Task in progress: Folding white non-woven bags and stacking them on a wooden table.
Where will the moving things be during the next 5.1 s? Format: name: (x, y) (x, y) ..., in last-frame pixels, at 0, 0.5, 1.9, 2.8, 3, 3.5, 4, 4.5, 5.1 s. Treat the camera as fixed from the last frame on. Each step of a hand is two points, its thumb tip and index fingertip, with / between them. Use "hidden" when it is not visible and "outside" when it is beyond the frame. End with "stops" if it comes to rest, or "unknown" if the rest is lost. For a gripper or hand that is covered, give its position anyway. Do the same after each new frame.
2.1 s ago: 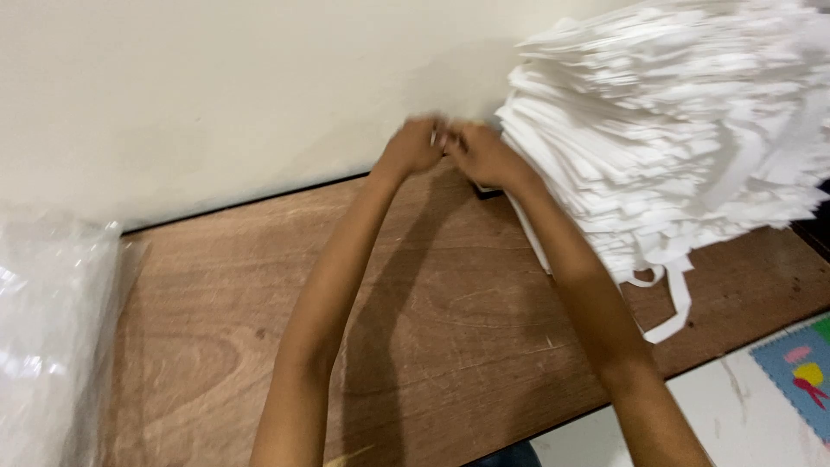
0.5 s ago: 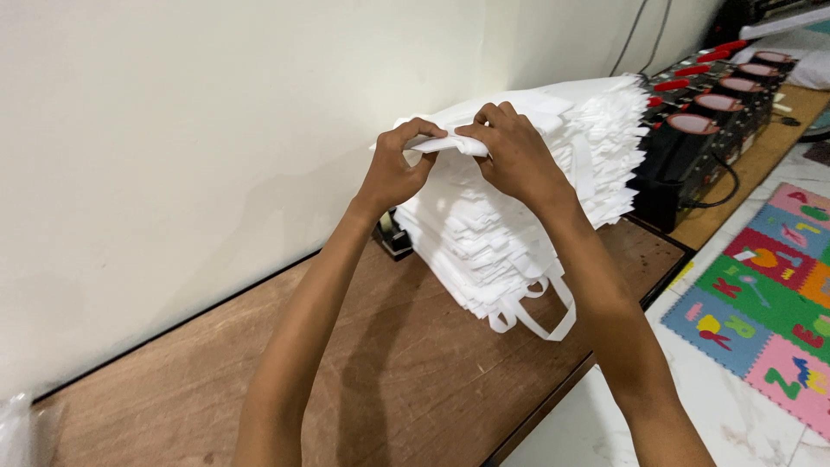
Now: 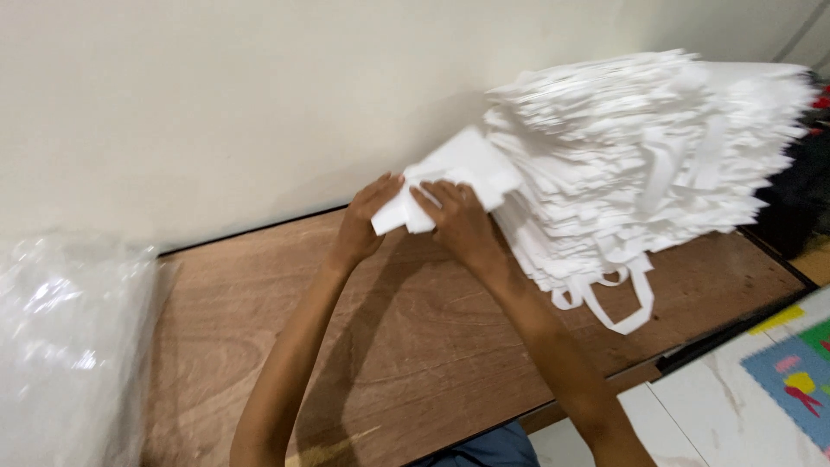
white non-woven bag: (447, 179) (390, 271) (408, 274) (408, 274) (408, 274) hidden hidden hidden hidden
white non-woven bag: hidden hidden (602, 70) (495, 83) (420, 138) (385, 267) (388, 264) (389, 261) (382, 257)
left hand: (401, 211)/(406, 183) (339, 317)/(369, 280) (573, 78)/(575, 53) (487, 87)/(493, 85) (409, 154)/(416, 143) (360, 297)/(363, 286) (358, 274)/(348, 260) (393, 338)/(378, 295) (372, 281)/(366, 268)
right hand: (444, 230)/(413, 193) (411, 315)/(402, 289) (620, 70)/(609, 39) (530, 93)/(525, 88) (448, 156)/(448, 150) (408, 305)/(409, 288) (417, 266)/(421, 248) (439, 327)/(450, 311) (443, 337)/(440, 299)

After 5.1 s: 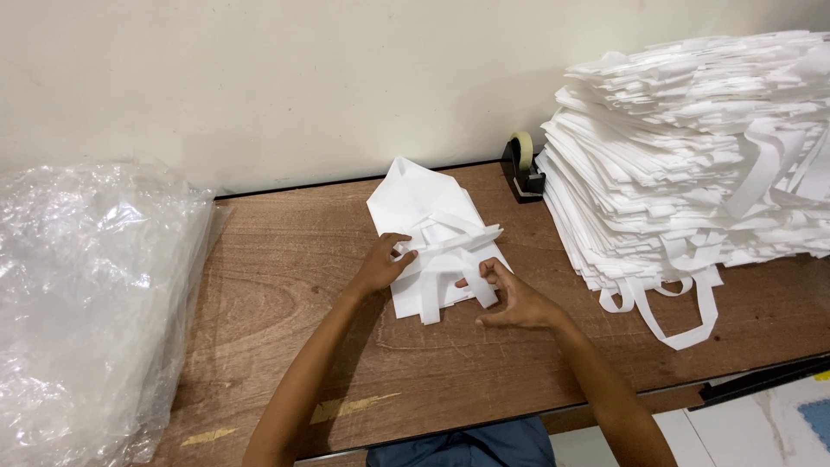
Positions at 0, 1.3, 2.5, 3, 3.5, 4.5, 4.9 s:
white non-woven bag: (429, 230) (438, 232) (436, 237) (451, 249) (451, 249) (451, 249) hidden
white non-woven bag: hidden hidden hidden hidden (685, 60) (467, 111) (436, 238)
left hand: (414, 253)/(410, 240) (409, 223)/(401, 207) (408, 325)/(395, 283) (530, 123)/(518, 88) (630, 87)/(641, 59) (424, 119)/(435, 117) (400, 288)/(403, 286)
right hand: (479, 319)/(482, 281) (479, 279)/(463, 264) (482, 300)/(490, 285) (597, 90)/(584, 72) (734, 68)/(730, 33) (516, 144)/(486, 113) (463, 295)/(450, 270)

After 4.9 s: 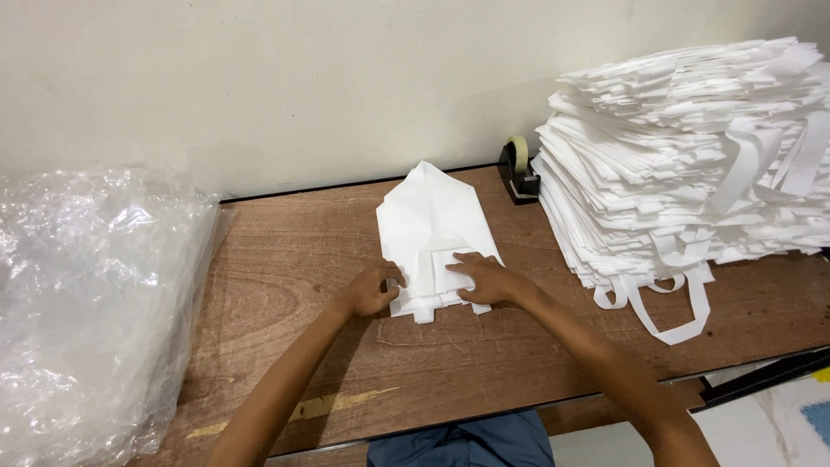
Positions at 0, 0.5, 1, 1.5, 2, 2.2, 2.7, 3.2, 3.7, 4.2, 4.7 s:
white non-woven bag: (436, 239) (450, 254) (450, 254) (450, 254) (450, 254) (450, 254) (450, 254) hidden hidden hidden hidden
white non-woven bag: hidden hidden hidden (685, 63) (674, 57) (636, 30) (443, 186) (440, 238) (447, 246) stops
left hand: (400, 286)/(403, 284) (444, 164)/(446, 165) (614, 61)/(628, 27) (613, 93)/(633, 61) (630, 51)/(636, 45) (597, 17)/(608, 13) (408, 197)/(414, 186) (405, 242)/(405, 222) (553, 60)/(556, 37) (623, 76)/(653, 55) (616, 62)/(635, 66)
right hand: (461, 293)/(449, 270) (481, 190)/(482, 172) (658, 54)/(650, 17) (759, 76)/(735, 42) (746, 72)/(752, 60) (717, 57)/(703, 22) (493, 199)/(473, 175) (472, 249)/(468, 221) (635, 68)/(628, 30) (759, 75)/(744, 23) (754, 75)/(734, 65)

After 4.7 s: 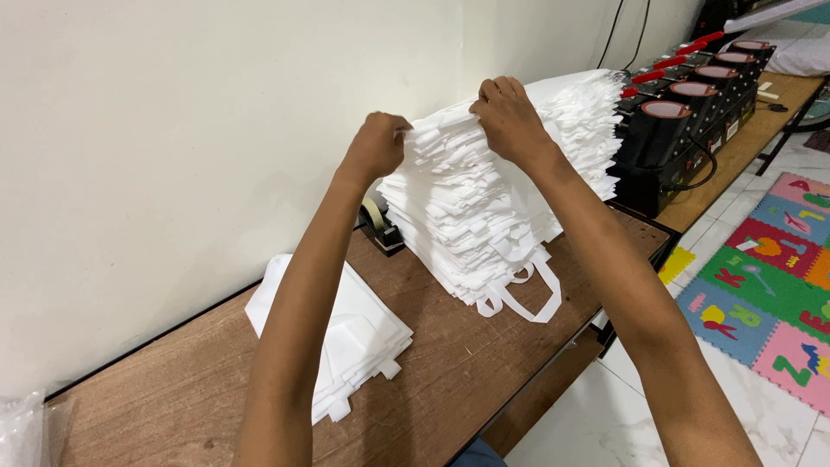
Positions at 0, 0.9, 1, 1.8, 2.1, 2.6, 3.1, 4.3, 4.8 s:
white non-woven bag: (444, 119) (305, 207) (289, 244) (325, 348) (325, 348) (325, 348) (325, 348) hidden hidden
white non-woven bag: hidden hidden hidden hidden hidden (438, 132) (433, 129) (296, 350) (315, 362)
left hand: (395, 134)/(411, 132) (264, 222)/(266, 215) (258, 266)/(261, 258) (287, 309)/(282, 296) (326, 181)/(323, 161) (401, 180)/(404, 147) (391, 147)/(400, 142) (291, 404)/(293, 384) (319, 215)/(323, 192)
right hand: (490, 117)/(475, 113) (357, 189)/(352, 187) (339, 229)/(340, 230) (349, 287)/(348, 281) (386, 171)/(372, 157) (484, 137)/(462, 116) (483, 118)/(481, 115) (358, 365)/(353, 348) (374, 185)/(367, 164)

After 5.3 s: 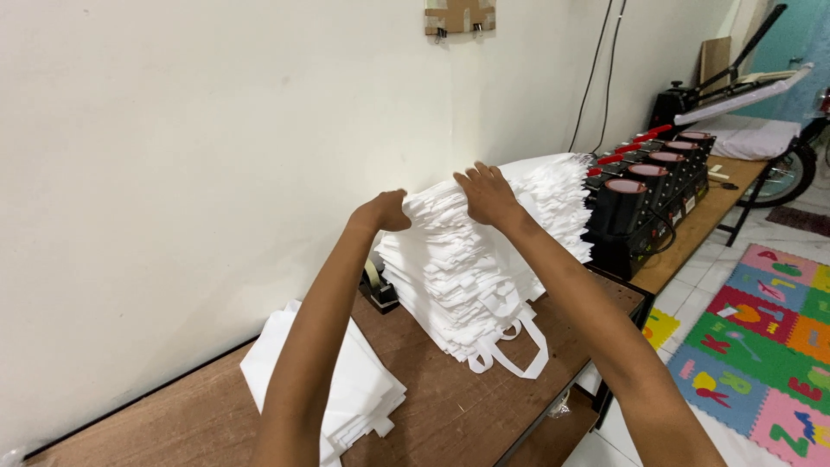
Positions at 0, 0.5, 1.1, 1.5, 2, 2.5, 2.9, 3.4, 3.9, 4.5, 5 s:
white non-woven bag: (434, 193) (423, 194) (287, 293) (304, 382) (335, 384) (335, 384) (335, 384) (335, 384) (335, 384) hidden hidden
white non-woven bag: hidden hidden hidden hidden hidden (443, 192) (449, 194) (400, 194) (279, 324) (280, 385) (270, 373)
white non-woven bag: hidden hidden hidden hidden hidden hidden hidden hidden (363, 243) (361, 312) (363, 306)
left hand: (407, 220)/(403, 199) (376, 206)/(382, 201) (231, 317)/(252, 300) (283, 452)/(286, 439) (335, 265)/(329, 238) (421, 208)/(419, 186) (424, 217)/(429, 199) (366, 187)/(381, 179) (254, 319)/(268, 304) (301, 402)/(302, 396) (355, 341)/(345, 332)
right hand: (473, 195)/(458, 178) (462, 193)/(463, 184) (340, 287)/(331, 276) (354, 419)/(350, 393) (367, 248)/(355, 233) (466, 189)/(455, 176) (469, 204)/(464, 187) (424, 190)/(430, 183) (320, 296)/(312, 289) (359, 354)/(365, 330) (382, 334)/(398, 331)

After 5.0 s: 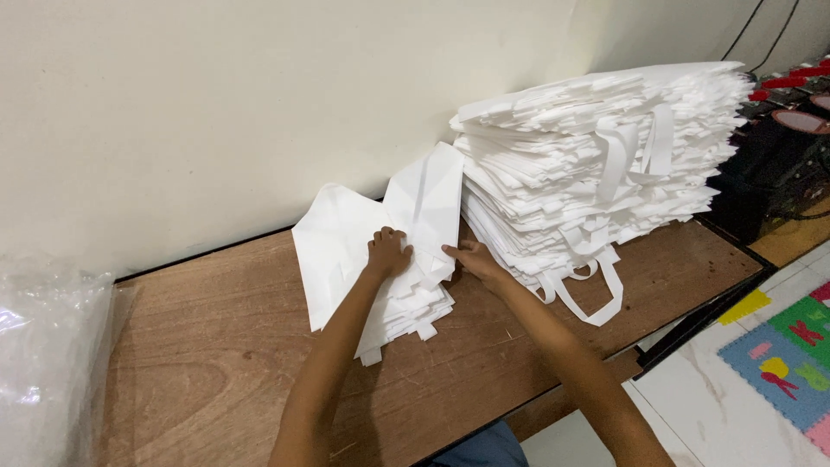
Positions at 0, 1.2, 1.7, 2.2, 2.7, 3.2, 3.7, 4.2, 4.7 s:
white non-woven bag: (425, 211) (341, 216) (352, 259) (353, 260) (355, 262) (352, 261) (377, 266) stops
left hand: (411, 245)/(403, 233) (294, 206)/(282, 193) (312, 282)/(292, 276) (329, 311)/(302, 285) (344, 364)/(344, 300) (332, 354)/(332, 298) (326, 318)/(329, 244) (473, 121)/(476, 79) (492, 135)/(508, 113)
right hand: (441, 244)/(456, 244) (396, 196)/(399, 183) (410, 241)/(423, 233) (413, 284)/(420, 247) (446, 321)/(405, 277) (434, 326)/(406, 275) (436, 265)/(417, 228) (556, 79)/(539, 40) (603, 111)/(570, 90)

